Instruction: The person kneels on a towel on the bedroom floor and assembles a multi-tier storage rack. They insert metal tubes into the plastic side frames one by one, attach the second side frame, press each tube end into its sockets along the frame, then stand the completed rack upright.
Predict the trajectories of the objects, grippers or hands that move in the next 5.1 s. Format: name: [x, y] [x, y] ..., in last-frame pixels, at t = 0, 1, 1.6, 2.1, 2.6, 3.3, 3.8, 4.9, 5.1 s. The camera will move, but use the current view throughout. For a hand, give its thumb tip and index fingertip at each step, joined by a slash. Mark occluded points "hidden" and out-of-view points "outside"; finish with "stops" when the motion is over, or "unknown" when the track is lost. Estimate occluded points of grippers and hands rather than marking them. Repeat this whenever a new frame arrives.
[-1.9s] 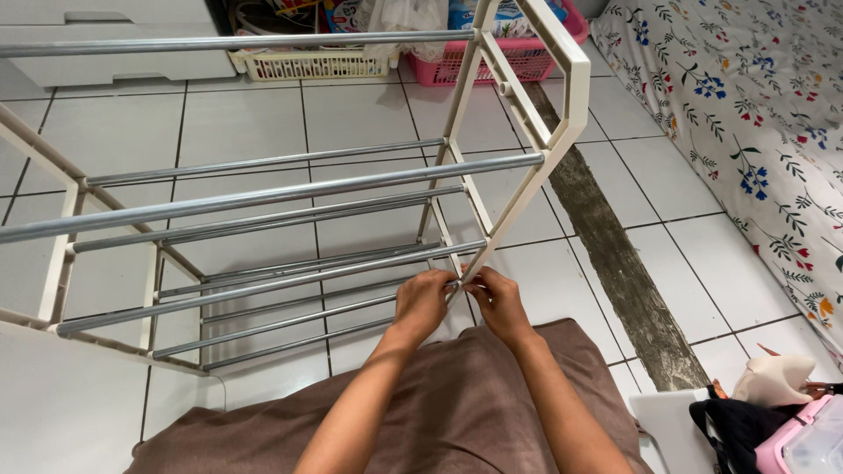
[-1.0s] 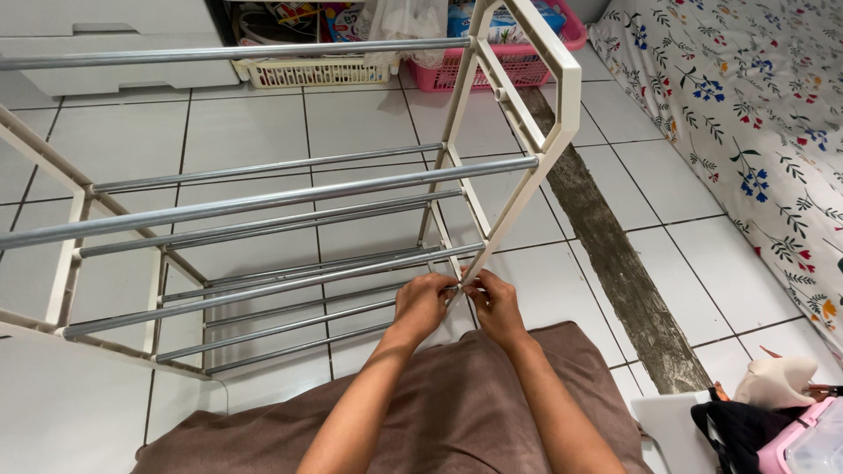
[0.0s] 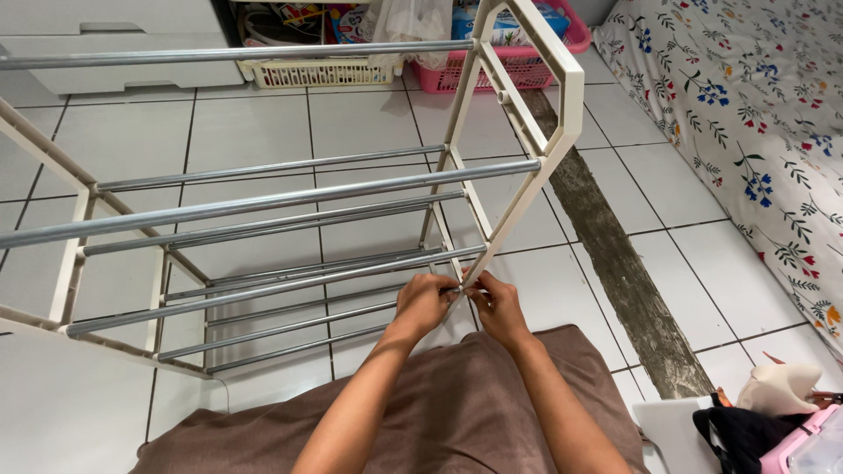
left hand: [453, 295]/[459, 286] [456, 291]/[459, 286] [452, 292]/[455, 289] [459, 294]/[456, 290] [456, 295]/[452, 291] [451, 292]/[455, 289] [449, 293]/[452, 281] [435, 253]/[439, 246] [434, 250]/[438, 247]
right hand: [468, 289]/[465, 272] [468, 290]/[464, 271] [466, 261]/[461, 259] [460, 266]/[456, 268] [472, 273]/[461, 269] [468, 287]/[466, 272] [476, 277]/[465, 266] [451, 249]/[446, 240] [450, 248]/[446, 238]

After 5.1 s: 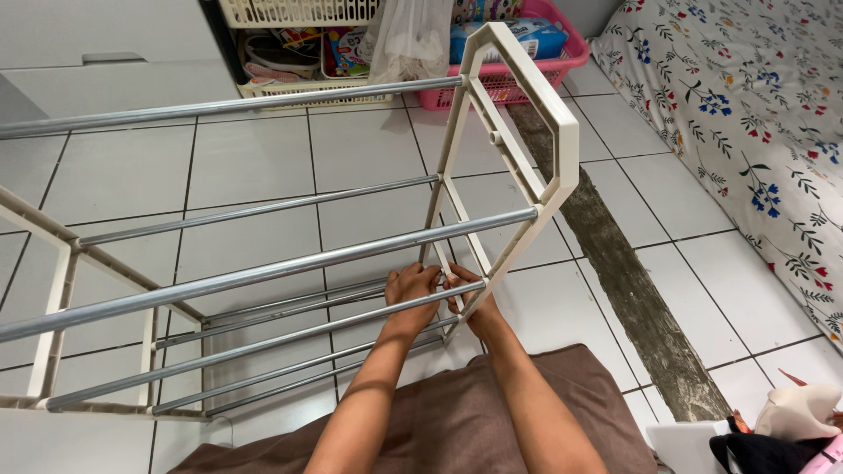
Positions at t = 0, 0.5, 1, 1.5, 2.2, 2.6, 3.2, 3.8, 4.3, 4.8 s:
left hand: [434, 278]/[438, 274] [433, 281]/[438, 276] [428, 289]/[433, 284] [432, 277]/[436, 277] [432, 279]/[438, 277] [434, 275]/[437, 280] [435, 276]/[430, 265] [445, 339]/[437, 297] [455, 325]/[455, 319] [455, 324]/[454, 323]
right hand: [450, 275]/[446, 264] [449, 276]/[446, 264] [450, 277]/[449, 264] [449, 278]/[449, 266] [449, 277]/[449, 265] [448, 277]/[443, 265] [445, 279]/[434, 270] [462, 326]/[463, 300] [465, 323]/[460, 310] [465, 322]/[459, 309]

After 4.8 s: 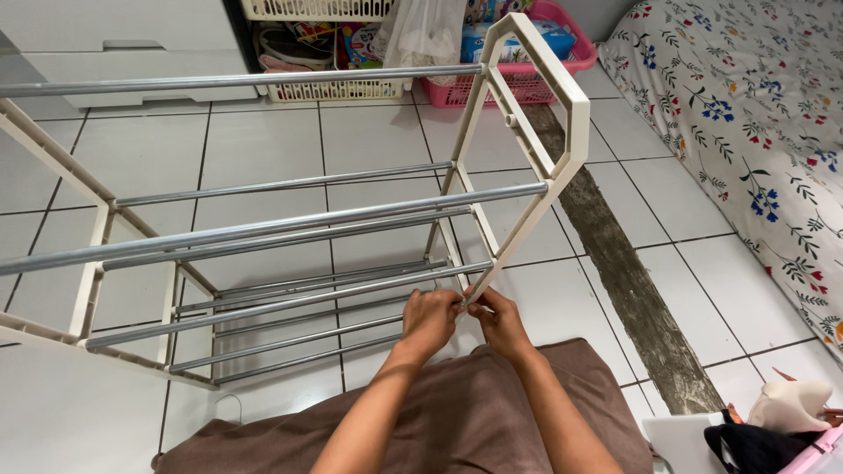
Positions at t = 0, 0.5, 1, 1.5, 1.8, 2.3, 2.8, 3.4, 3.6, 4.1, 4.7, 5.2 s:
multi-tier rack of metal tubes and cream plastic frames: [319, 230] [317, 234] [316, 237] [312, 241] [313, 242] [312, 248] [311, 244] [308, 245] [308, 243] [316, 238] stops
left hand: [460, 307]/[459, 306] [457, 305]/[450, 293] [436, 274]/[441, 258] [444, 263]/[444, 265] [452, 257]/[446, 271] [449, 257]/[444, 256] [458, 250]/[451, 265] [451, 258]/[447, 264] [446, 263]/[448, 264] [438, 256]/[442, 243] [468, 318]/[460, 308] [463, 307]/[462, 305]
right hand: [470, 306]/[464, 293] [477, 309]/[466, 294] [459, 266]/[458, 260] [456, 267]/[455, 255] [456, 266]/[453, 255] [458, 262]/[454, 253] [458, 263]/[453, 254] [456, 264]/[452, 256] [457, 262]/[455, 254] [478, 272]/[469, 274] [470, 303]/[467, 287] [475, 304]/[470, 293]

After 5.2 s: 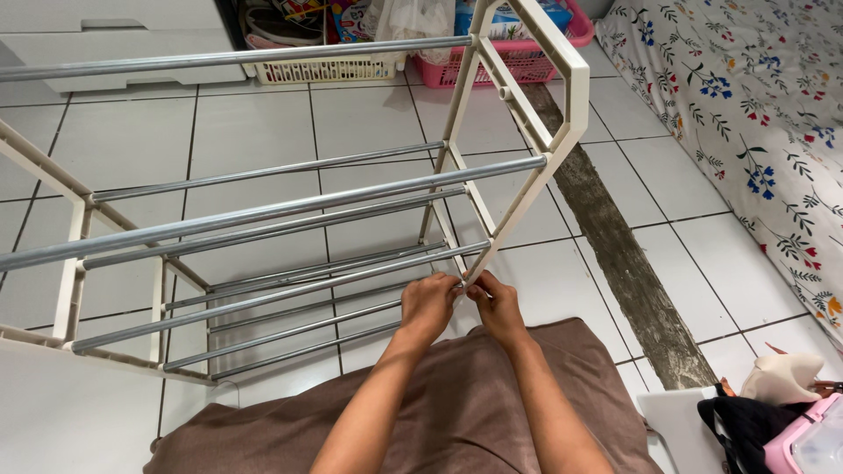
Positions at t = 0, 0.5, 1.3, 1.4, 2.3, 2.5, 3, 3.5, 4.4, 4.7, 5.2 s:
multi-tier rack of metal tubes and cream plastic frames: [311, 221] [310, 222] [303, 224] [306, 223] [316, 228] [314, 237] stops
left hand: [459, 290]/[457, 287] [461, 290]/[460, 289] [423, 298]/[422, 286] [399, 300]/[396, 291] [389, 240]/[390, 237] [392, 253]/[390, 247] [430, 246]/[439, 237] [430, 243]/[438, 234] [434, 239]/[436, 238] [434, 239]/[438, 237] [419, 257]/[425, 244]
right hand: [471, 286]/[466, 275] [471, 287]/[465, 274] [452, 302]/[452, 286] [448, 303]/[447, 295] [450, 264]/[449, 271] [453, 256]/[447, 262] [454, 235]/[443, 233] [453, 235]/[444, 232] [448, 237]/[439, 231] [447, 238]/[438, 235] [441, 257]/[440, 244]

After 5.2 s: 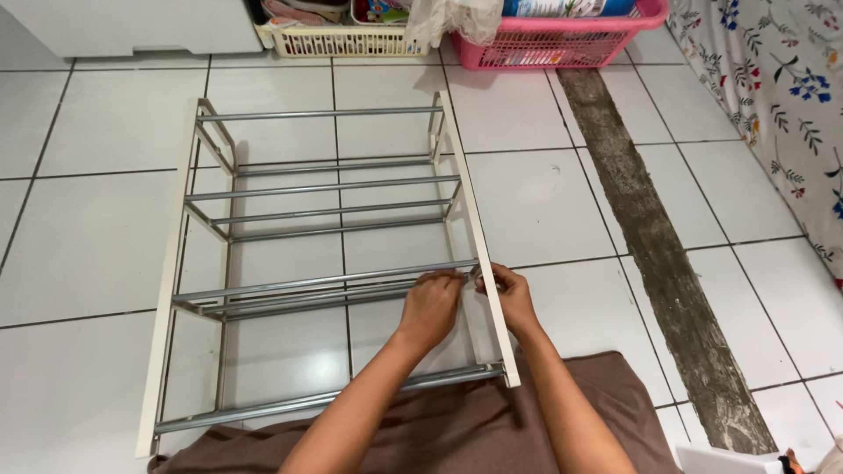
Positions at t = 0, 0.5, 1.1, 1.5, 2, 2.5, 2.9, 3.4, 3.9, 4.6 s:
left hand: [453, 292]/[461, 276] [458, 277]/[465, 270] [450, 281]/[461, 276] [449, 279]/[465, 269] [461, 274]/[461, 277] [459, 276]/[459, 271] [457, 273]/[453, 264] [486, 357]/[491, 332] [494, 357]/[502, 344] [495, 358]/[504, 346]
right hand: [477, 285]/[477, 268] [479, 277]/[474, 271] [480, 279]/[473, 274] [477, 276]/[471, 274] [476, 276]/[470, 274] [474, 275]/[468, 272] [474, 272]/[469, 270] [519, 319]/[507, 305] [505, 359]/[508, 321] [507, 364]/[510, 324]

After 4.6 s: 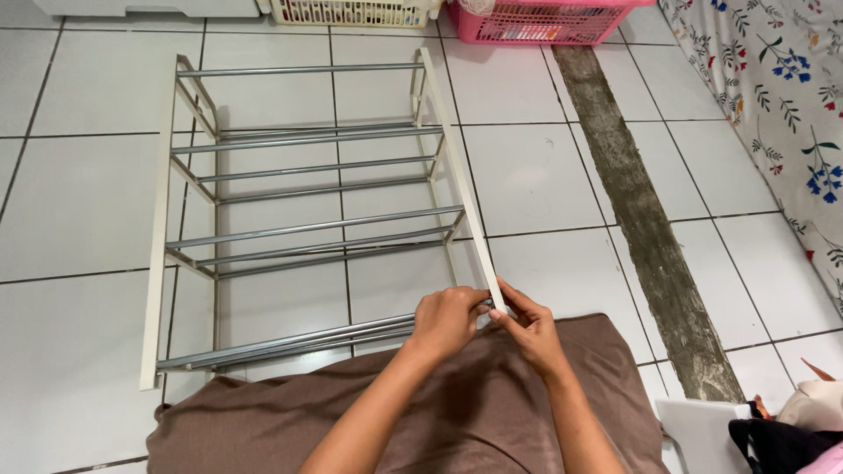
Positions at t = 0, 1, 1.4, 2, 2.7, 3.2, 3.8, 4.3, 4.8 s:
left hand: [481, 307]/[490, 296] [458, 314]/[449, 318] [457, 308]/[450, 311] [451, 326]/[459, 308] [456, 310]/[463, 305] [456, 311]/[461, 305] [456, 305]/[460, 307] stops
right hand: [492, 313]/[496, 279] [493, 317]/[491, 283] [488, 311]/[486, 281] [482, 310]/[483, 298] [479, 305]/[479, 300] stops

